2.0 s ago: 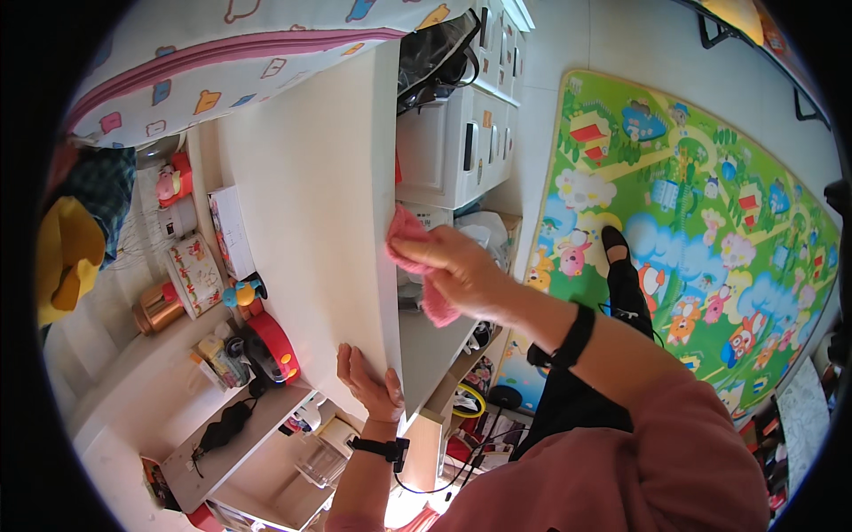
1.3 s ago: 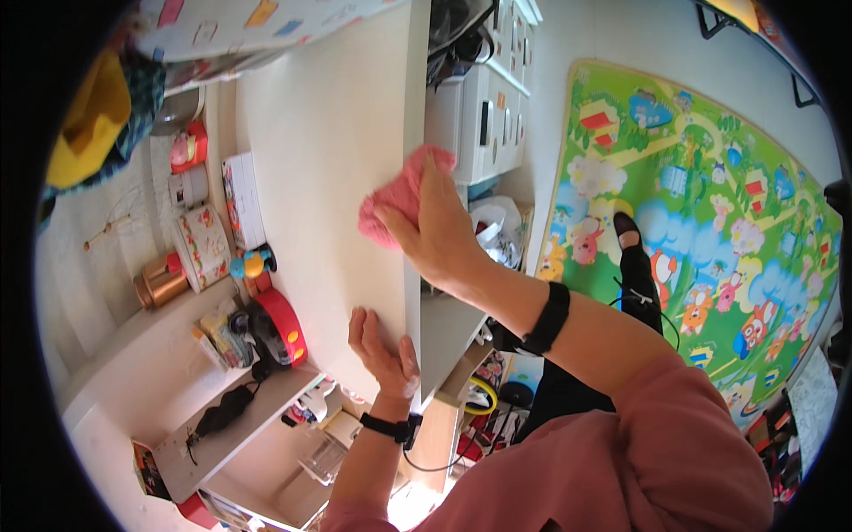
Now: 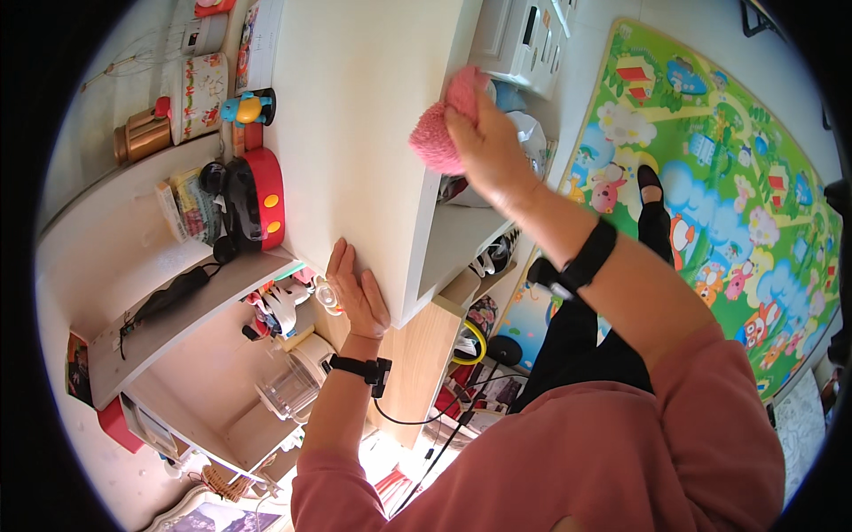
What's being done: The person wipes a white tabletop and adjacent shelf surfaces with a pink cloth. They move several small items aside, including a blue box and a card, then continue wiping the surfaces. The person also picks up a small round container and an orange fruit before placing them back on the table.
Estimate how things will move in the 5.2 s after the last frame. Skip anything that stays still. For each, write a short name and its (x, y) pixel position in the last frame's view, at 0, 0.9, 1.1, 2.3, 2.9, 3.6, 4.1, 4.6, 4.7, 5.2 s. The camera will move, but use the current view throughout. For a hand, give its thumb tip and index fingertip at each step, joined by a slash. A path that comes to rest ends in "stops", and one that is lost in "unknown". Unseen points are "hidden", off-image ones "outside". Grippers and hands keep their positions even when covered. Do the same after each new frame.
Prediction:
pink cleaning cloth: (445, 125) (470, 252) (430, 295) (435, 286) (438, 309) (425, 328) (424, 345) (429, 335) (454, 294) (463, 266)
left hand: (365, 272)/(349, 246) (368, 267)/(353, 240) (368, 270)/(352, 242) (371, 276)/(358, 250) (369, 287)/(356, 263) (376, 284)/(363, 260) (375, 291)/(365, 269) (375, 293)/(365, 270) (376, 293)/(365, 270) (379, 282)/(368, 255)
right hand: (451, 117)/(454, 111) (472, 263)/(459, 253) (433, 299)/(426, 280) (425, 304)/(428, 276) (433, 313)/(433, 296) (433, 347)/(420, 316) (428, 356)/(418, 329) (427, 335)/(431, 308) (454, 286)/(458, 267) (468, 276)/(452, 269)

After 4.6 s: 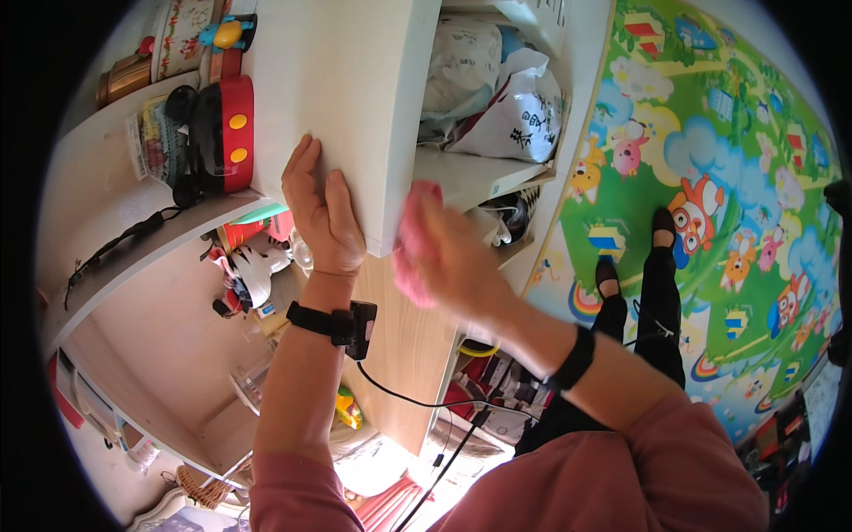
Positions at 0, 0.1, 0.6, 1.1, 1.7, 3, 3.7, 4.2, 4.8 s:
pink cleaning cloth: (415, 245) (458, 184) (471, 162) (502, 176) (480, 173) (529, 158) (443, 157) (423, 156) (422, 159)
left hand: (331, 175)/(320, 143) (333, 176)/(320, 144) (337, 152)/(325, 117) (336, 154)/(325, 116) (347, 140)/(334, 108) (326, 167)/(323, 151) (334, 157)/(313, 141) (334, 179)/(315, 166) (341, 183)/(324, 170)
right hand: (412, 246)/(418, 194) (456, 167)/(462, 142) (479, 178)/(455, 165) (518, 191)/(505, 175) (482, 187)/(478, 163) (532, 168)/(526, 153) (459, 178)/(441, 161) (450, 175)/(427, 164) (443, 181)/(432, 176)

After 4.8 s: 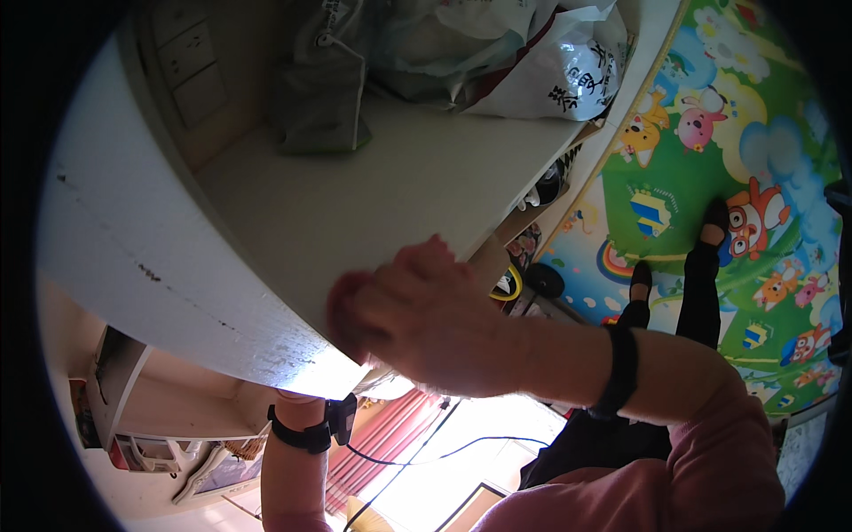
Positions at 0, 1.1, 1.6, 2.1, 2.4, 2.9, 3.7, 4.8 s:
pink cleaning cloth: (362, 303) (465, 156) (559, 122) (560, 128) (636, 204) (728, 296) hidden hidden
left hand: (278, 326)/(258, 294) (270, 333)/(253, 296) (269, 337)/(256, 303) (262, 320)/(251, 283) (241, 321)/(225, 270) (216, 401)/(173, 339) (195, 440)/(144, 395) unknown
right hand: (391, 352)/(376, 341) (458, 190)/(443, 174) (554, 131)/(552, 126) (570, 147)/(552, 120) (637, 220)/(633, 216) (731, 284)/(730, 283) unknown

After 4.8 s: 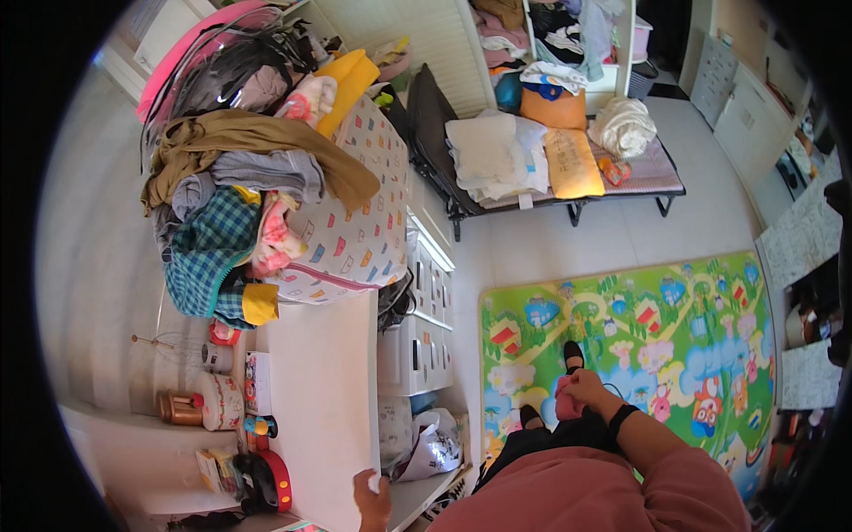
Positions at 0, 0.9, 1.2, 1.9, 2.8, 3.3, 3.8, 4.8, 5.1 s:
pink cleaning cloth: (567, 398) (484, 333) (446, 341) (349, 311) (464, 297) (539, 288) (572, 259) (587, 160) (601, 157)
left hand: (382, 480)/(373, 475) (489, 336)/(474, 334) (439, 345)/(432, 348) (365, 318)/(337, 300) (476, 298)/(455, 300) (551, 280)/(536, 287) (613, 252)/(601, 261) (579, 155)/(576, 162) (595, 148)/(592, 156)
right hand: (565, 389)/(571, 383) (486, 325)/(481, 324) (465, 316)/(461, 312) (570, 267)/(580, 274) (632, 287)/(638, 296) (653, 296)/(661, 312) (675, 296)/(680, 313) (689, 256)/(691, 267) (696, 253)/(695, 265)

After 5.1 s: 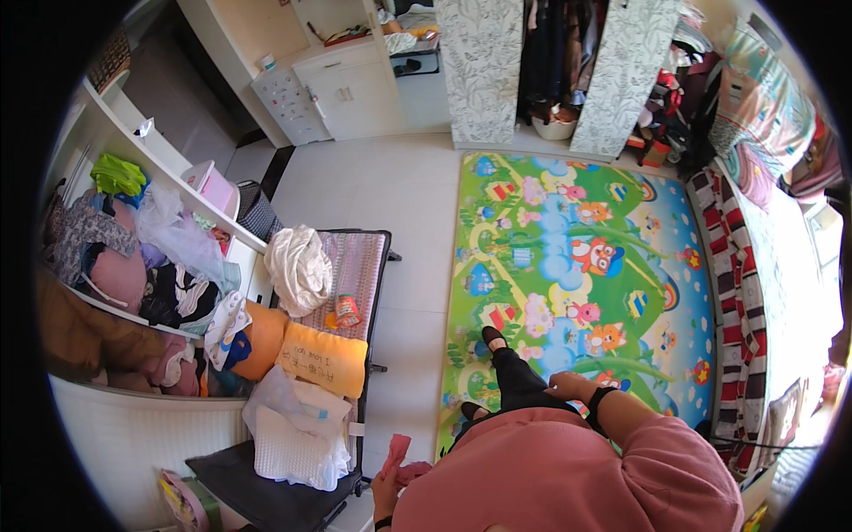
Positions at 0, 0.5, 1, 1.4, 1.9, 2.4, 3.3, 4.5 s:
pink cleaning cloth: (402, 462) (407, 414) (394, 375) (354, 337) (318, 298) (353, 277) (363, 253) (264, 143)
left hand: (393, 469)/(398, 469) (396, 405)/(406, 411) (386, 372)/(396, 383) (349, 332)/(352, 339) (315, 298)/(315, 305) (348, 277)/(348, 281) (357, 253)/(361, 261) (264, 140)/(259, 154)
right hand: (543, 394)/(549, 390) (520, 313)/(522, 310) (510, 280)/(513, 278) (471, 254)/(475, 253) (410, 234)/(415, 233) (449, 198)/(453, 199) (386, 170)/(388, 172) (266, 136)/(254, 154)

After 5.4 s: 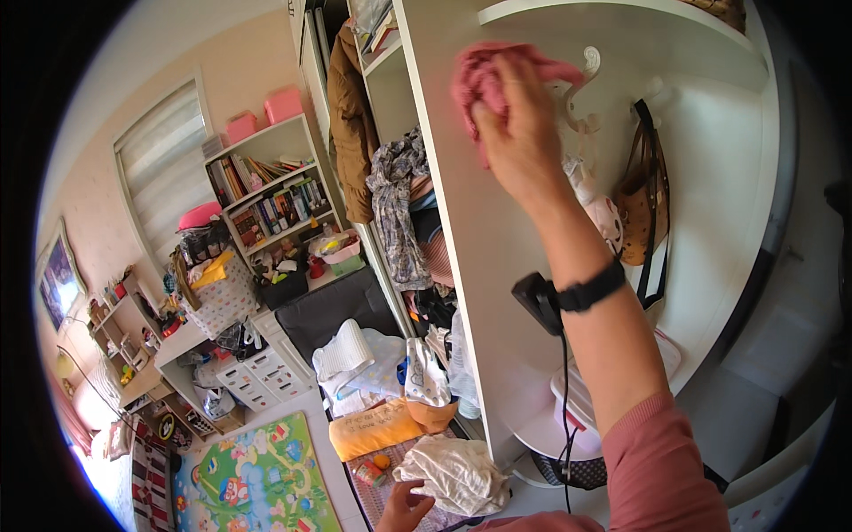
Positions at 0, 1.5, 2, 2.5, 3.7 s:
pink cleaning cloth: (495, 82) (504, 320) (457, 339) (518, 428) (512, 404)
left hand: (432, 501)/(420, 487) (439, 530)/(427, 520) outside/(431, 522) outside outside
right hand: (482, 105)/(505, 58) (486, 343)/(506, 306) (453, 305)/(466, 270) (523, 429)/(525, 415) (513, 400)/(521, 388)

